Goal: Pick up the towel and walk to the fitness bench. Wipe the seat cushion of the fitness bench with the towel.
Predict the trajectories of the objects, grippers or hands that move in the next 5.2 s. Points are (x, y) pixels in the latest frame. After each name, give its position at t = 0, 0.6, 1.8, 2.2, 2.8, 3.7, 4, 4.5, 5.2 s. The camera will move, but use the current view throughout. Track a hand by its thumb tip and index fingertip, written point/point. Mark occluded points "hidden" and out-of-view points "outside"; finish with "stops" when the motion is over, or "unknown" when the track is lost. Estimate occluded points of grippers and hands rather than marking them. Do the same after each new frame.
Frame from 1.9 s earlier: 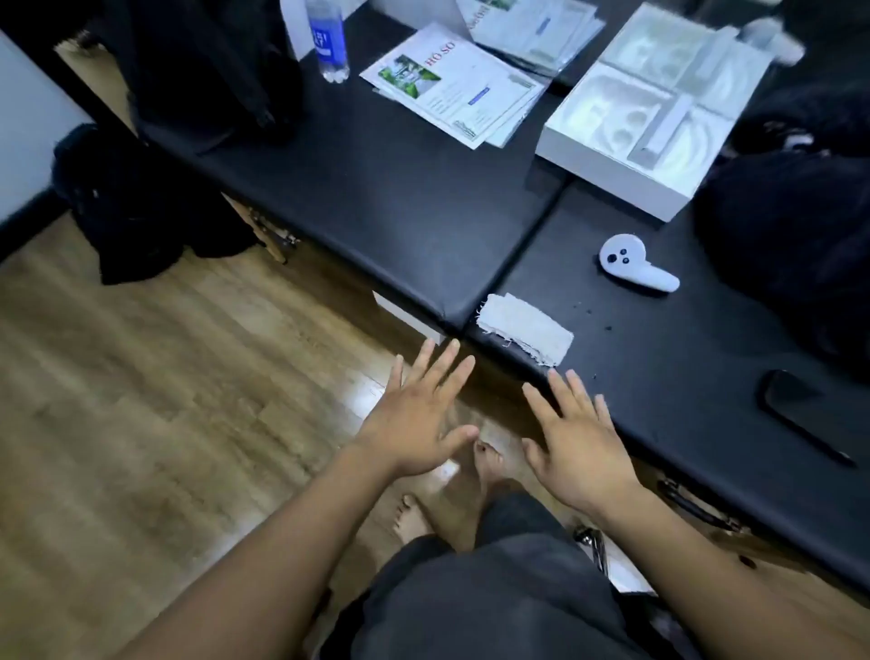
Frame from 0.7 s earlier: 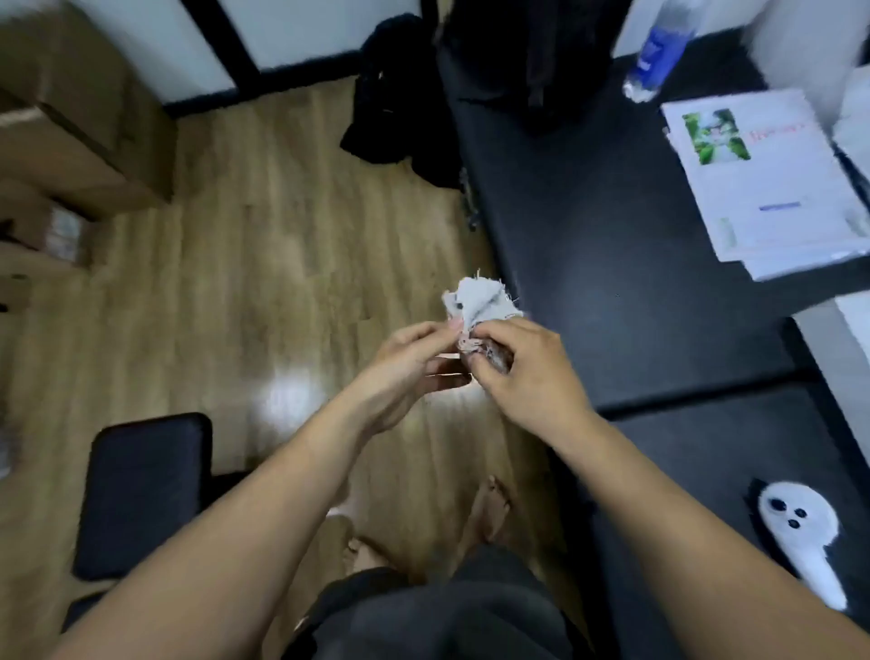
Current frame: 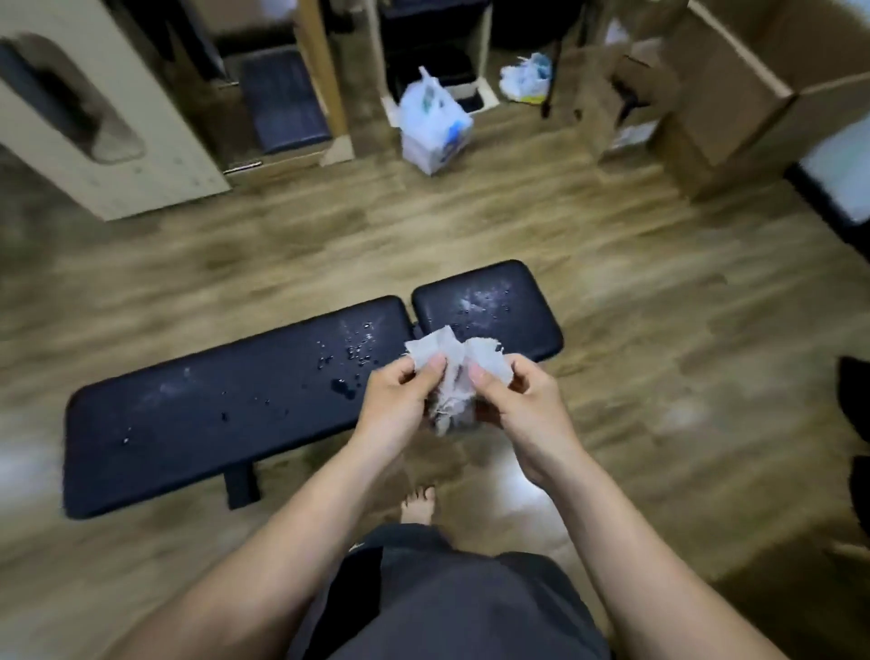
small white frayed towel: (455, 370) (253, 403) outside outside (10, 393) (90, 453) (70, 531) (73, 600) (39, 520)
left hand: (432, 361)/(440, 377) (177, 458)/(193, 435) outside outside (32, 434)/(27, 408) (92, 429)/(70, 430) (96, 520)/(63, 492) (90, 574)/(87, 579) (74, 518)/(65, 525)
right hand: (461, 369)/(464, 373) (313, 344)/(312, 340) outside (9, 411)/(21, 419) (55, 394)/(107, 350) (130, 419)/(133, 402) (112, 480)/(103, 471) (122, 547)/(125, 542) (66, 476)/(61, 472)

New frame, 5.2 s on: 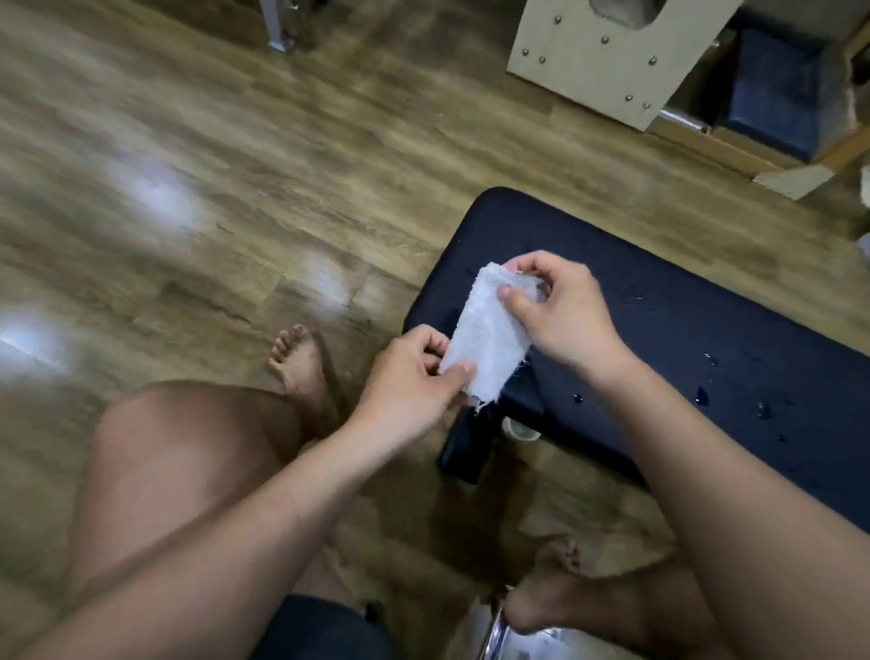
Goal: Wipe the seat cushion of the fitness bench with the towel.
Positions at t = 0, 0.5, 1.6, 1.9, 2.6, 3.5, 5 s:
small white frayed towel: (489, 331) (472, 311) (459, 284) (519, 209) (475, 380) (496, 369) (604, 250)
left hand: (470, 361)/(453, 360) (434, 376)/(417, 332) (433, 362)/(438, 332) (433, 361)/(440, 341) (451, 359)/(459, 325) (465, 360)/(465, 331) (545, 361)/(523, 309)
right hand: (500, 287)/(498, 276) (461, 315)/(469, 297) (475, 283)/(466, 269) (535, 214)/(520, 213) (476, 379)/(467, 368) (510, 387)/(491, 365) (612, 273)/(595, 254)

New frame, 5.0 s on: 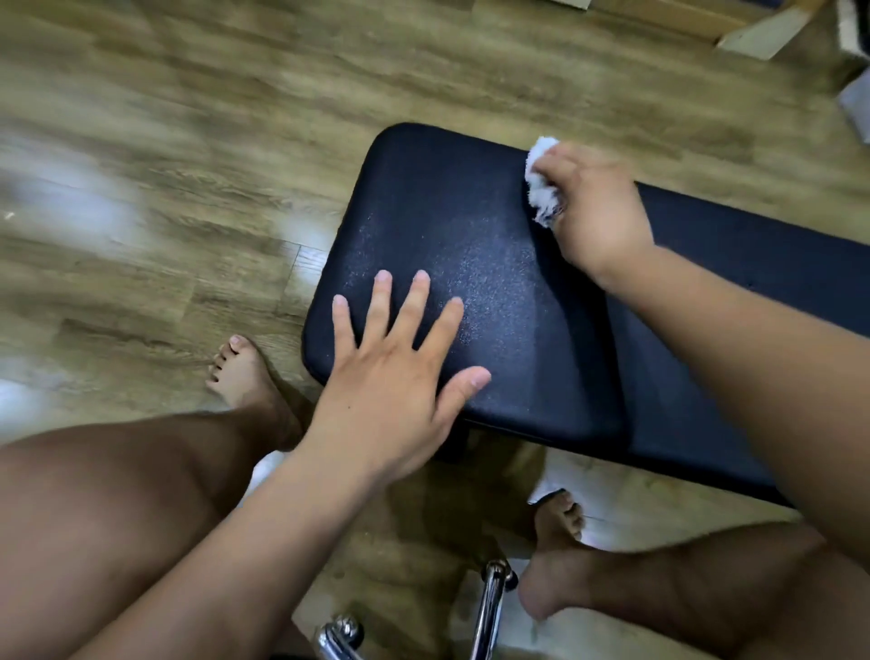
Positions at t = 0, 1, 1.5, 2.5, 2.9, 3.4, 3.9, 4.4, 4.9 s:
small white frayed towel: (544, 182) (558, 206) (583, 262) (628, 206) (624, 307) (661, 231) (664, 358) (678, 265) (696, 308)
left hand: (480, 362)/(448, 289) (487, 317)/(485, 268) (487, 314)/(485, 265) (487, 316)/(486, 267) stops
right hand: (558, 211)/(535, 189) (569, 242)/(543, 221) (601, 292)/(573, 259) (644, 224)/(616, 212) (639, 333)/(609, 314) (682, 249)/(656, 223) (683, 401)/(646, 363) (701, 281)/(674, 257) (712, 326)/(680, 322)

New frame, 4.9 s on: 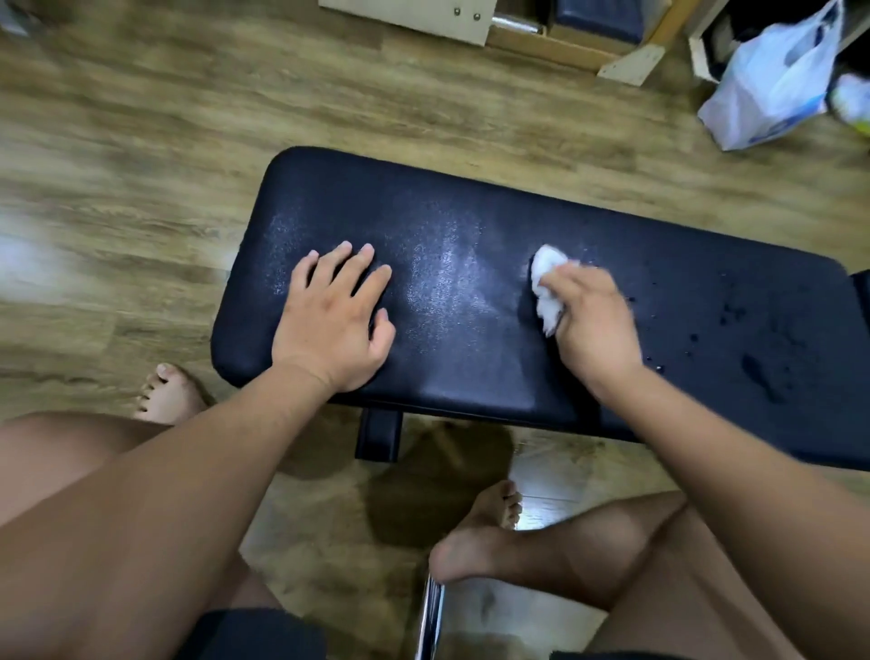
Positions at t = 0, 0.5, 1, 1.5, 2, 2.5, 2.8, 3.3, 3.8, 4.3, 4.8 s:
small white frayed towel: (548, 286) (560, 393) (582, 213) (588, 335) (567, 227) (559, 369) (558, 319) (546, 246) (513, 222) (466, 356) (455, 175)
left hand: (381, 311)/(377, 270) (528, 347)/(522, 304) (521, 352)/(516, 309) (523, 350)/(516, 309) (522, 354)/(515, 310) (521, 353)/(514, 310) (521, 352)/(514, 308) (523, 346)/(514, 313) (454, 390)/(446, 345) (450, 381)/(438, 329) (438, 379)/(438, 319)
right hand: (558, 298)/(542, 299) (558, 442)/(546, 414) (607, 234)/(588, 231) (596, 391)/(575, 368) (591, 251)/(567, 245) (575, 422)/(551, 395) (578, 346)/(555, 331) (560, 293)/(541, 275) (532, 241)/(515, 243) (497, 388)/(466, 373) (480, 182)/(456, 189)

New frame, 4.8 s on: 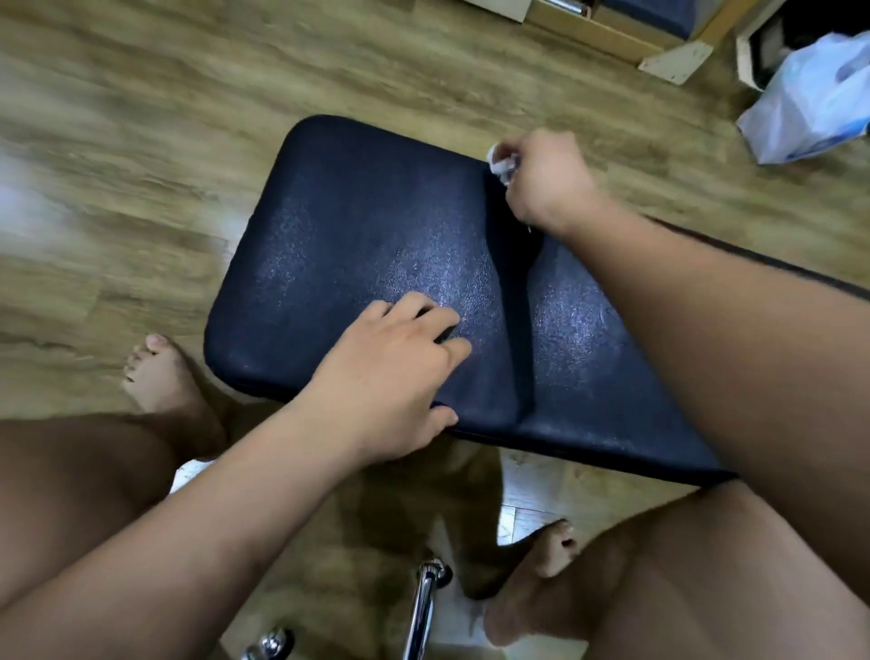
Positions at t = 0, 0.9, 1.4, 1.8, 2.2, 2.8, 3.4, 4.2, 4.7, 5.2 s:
small white frayed towel: (503, 165) (440, 152) (367, 190) (285, 257) (277, 177) (352, 287) (464, 417) (638, 432) (655, 220) (649, 286)
left hand: (470, 405)/(473, 333) (374, 388)/(382, 308) (335, 367)/(323, 311) (287, 343)/(288, 326) (273, 333)/(255, 273) (309, 333)/(284, 258) (444, 329)/(444, 240) (570, 364)/(558, 308) stops
right hand: (531, 176)/(501, 181) (463, 196)/(440, 195) (400, 210)/(375, 201) (323, 305)/(294, 287) (296, 195)/(282, 182) (368, 315)/(354, 300) (488, 470)/(460, 436) (658, 483)/(633, 439) (669, 246)/(646, 235) (657, 335)/(631, 290)

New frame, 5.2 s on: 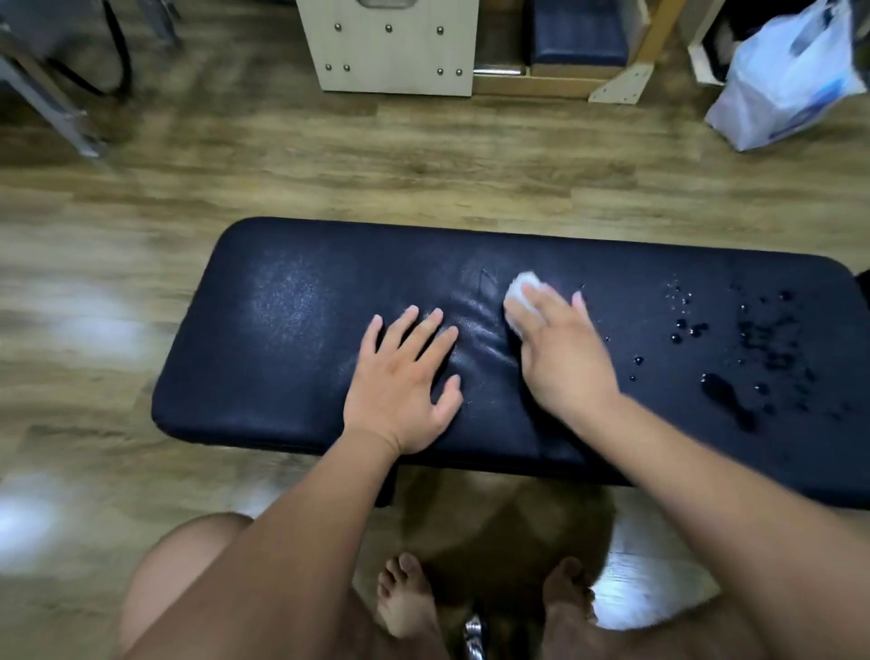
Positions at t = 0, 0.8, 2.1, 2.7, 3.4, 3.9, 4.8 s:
small white frayed towel: (522, 295) (512, 247) (574, 432) (601, 316) (602, 252) (556, 272) (477, 230)
right hand: (539, 338)/(511, 302) (536, 284)/(510, 252) (589, 457)/(565, 412) (624, 371)/(597, 347) (627, 292)/(601, 274) (582, 303)/(550, 286) (508, 263)/(481, 257)

